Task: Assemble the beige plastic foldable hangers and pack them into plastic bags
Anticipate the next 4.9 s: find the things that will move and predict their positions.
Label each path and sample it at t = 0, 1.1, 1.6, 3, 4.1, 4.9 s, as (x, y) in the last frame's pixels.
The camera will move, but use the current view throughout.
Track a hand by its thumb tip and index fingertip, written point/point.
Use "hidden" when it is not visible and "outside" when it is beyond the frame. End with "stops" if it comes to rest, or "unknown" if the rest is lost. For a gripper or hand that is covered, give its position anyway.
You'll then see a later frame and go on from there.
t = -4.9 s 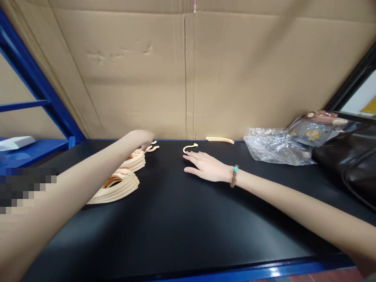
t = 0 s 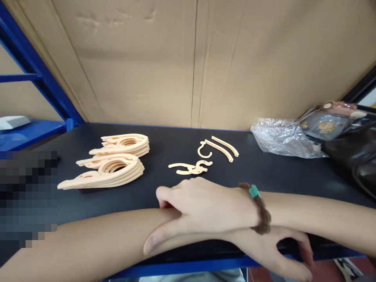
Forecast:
beige plastic hanger hook: (203, 150) (203, 150) (207, 151) (218, 144) (221, 142) (223, 140)
beige wavy hanger clip piece: (183, 166) hidden hidden (187, 145) (187, 151) (187, 150)
beige wavy hanger clip piece: (195, 169) (195, 169) (194, 155) hidden (197, 152) (197, 152)
right hand: (145, 260)/(165, 216) (215, 154)/(211, 152) (211, 158)/(208, 157) (221, 147)/(209, 158) (218, 141)/(216, 149) (222, 140)/(219, 146)

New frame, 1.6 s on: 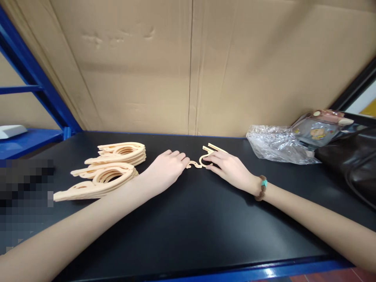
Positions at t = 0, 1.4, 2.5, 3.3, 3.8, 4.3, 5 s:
beige plastic hanger hook: (203, 160) (211, 155) (215, 151) (217, 149) (222, 146) (224, 148) (217, 154)
beige plastic hanger arm: (210, 151) (210, 151) hidden hidden (217, 174) (216, 207) (178, 173)
left hand: (184, 166)/(182, 169) (207, 173)/(203, 174) (189, 161)/(187, 163) (187, 161)/(191, 157) (196, 172)/(202, 165) (224, 217)/(225, 195) (200, 173)/(197, 175)
right hand: (208, 166)/(204, 165) (215, 156)/(204, 167) (213, 149)/(211, 158) (217, 148)/(215, 154) (223, 143)/(218, 149) (220, 146)/(219, 145) (214, 152)/(209, 149)

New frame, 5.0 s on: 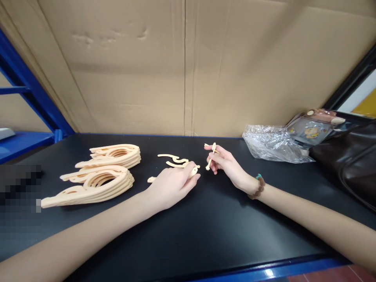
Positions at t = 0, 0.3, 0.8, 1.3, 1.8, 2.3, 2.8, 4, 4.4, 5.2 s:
beige plastic hanger hook: (211, 155) (210, 157) (207, 160) (204, 162) (203, 165) (204, 163) (203, 158) (201, 160) (208, 156) (211, 156)
left hand: (195, 175)/(192, 177) (199, 176)/(193, 178) (201, 180)/(197, 181) (200, 184)/(198, 182) (204, 185)/(198, 185) (200, 183)/(198, 181) (198, 176)/(190, 181) (205, 185)/(200, 182) (199, 176)/(190, 174) (195, 172)/(200, 172)
right hand: (209, 153)/(205, 150) (207, 156)/(204, 151) (204, 159)/(205, 157) (199, 163)/(202, 163) (198, 165)/(202, 167) (199, 164)/(203, 168) (201, 171)/(202, 164) (201, 173)/(206, 169) (201, 167)/(206, 164) (204, 165)/(206, 161)

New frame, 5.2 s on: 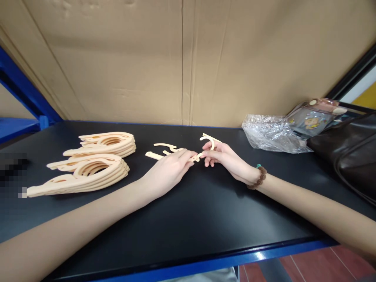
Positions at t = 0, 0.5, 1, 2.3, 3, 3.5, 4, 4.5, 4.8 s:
beige plastic hanger hook: (209, 144) (208, 145) (206, 142) (178, 136) (182, 139) (185, 139) (186, 141) (186, 142) (188, 144)
beige plastic hanger arm: (171, 159) (172, 157) (170, 160) (167, 173) (169, 174) (168, 174) (167, 175) (166, 177) (164, 177)
beige plastic hanger arm: (215, 140) (215, 140) (215, 140) (208, 131) (210, 154) (209, 154) (209, 152) (209, 155) (211, 156)
left hand: (191, 161)/(197, 161) (192, 161)/(196, 162) (190, 161)/(194, 160) (185, 149)/(191, 149) (189, 151)/(194, 153) (191, 152)/(197, 153) (192, 152)/(196, 155) (193, 157)/(196, 158) (190, 157)/(197, 158)
right hand: (201, 154)/(203, 150) (201, 155)/(203, 151) (201, 151)/(201, 145) (212, 143)/(211, 141) (196, 159)/(201, 160) (197, 160)/(202, 158) (198, 161)/(199, 160) (196, 166)/(197, 164) (196, 164)/(199, 163)

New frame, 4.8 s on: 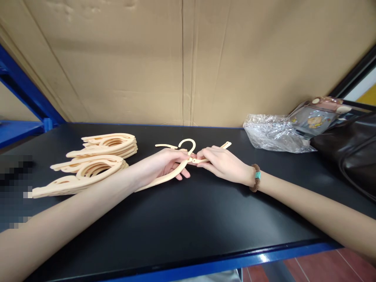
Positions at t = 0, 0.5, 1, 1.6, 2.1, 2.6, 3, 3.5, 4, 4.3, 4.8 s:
beige plastic hanger hook: (189, 145) (191, 144) (192, 145) (190, 144) (190, 144) (191, 143) (191, 142) (200, 137) stops
beige plastic hanger arm: (166, 178) (168, 177) (169, 178) (172, 177) (171, 176) (172, 175) (173, 175) (196, 155) (207, 161) (206, 161) (202, 165)
beige plastic hanger arm: (213, 156) (213, 157) (214, 156) (213, 156) (212, 159) (213, 160) (213, 160) (225, 148) (229, 143) stops
left hand: (192, 157)/(198, 159) (196, 160)/(198, 162) (197, 162)/(201, 163) (197, 163)/(201, 162) (196, 156)/(201, 161) (197, 157)/(200, 161) (197, 155)/(200, 160) (198, 157)/(199, 160) (201, 174)/(199, 172) (183, 154)/(188, 148) (179, 149)/(178, 148)
right hand: (197, 164)/(201, 164) (198, 165)/(203, 166) (198, 168)/(202, 168) (197, 167)/(201, 167) (196, 167)/(198, 166) (197, 168)/(198, 165) (197, 168)/(198, 163) (209, 146)/(209, 143) (218, 144)/(214, 145) (214, 146)/(208, 147) (202, 166)/(198, 166)

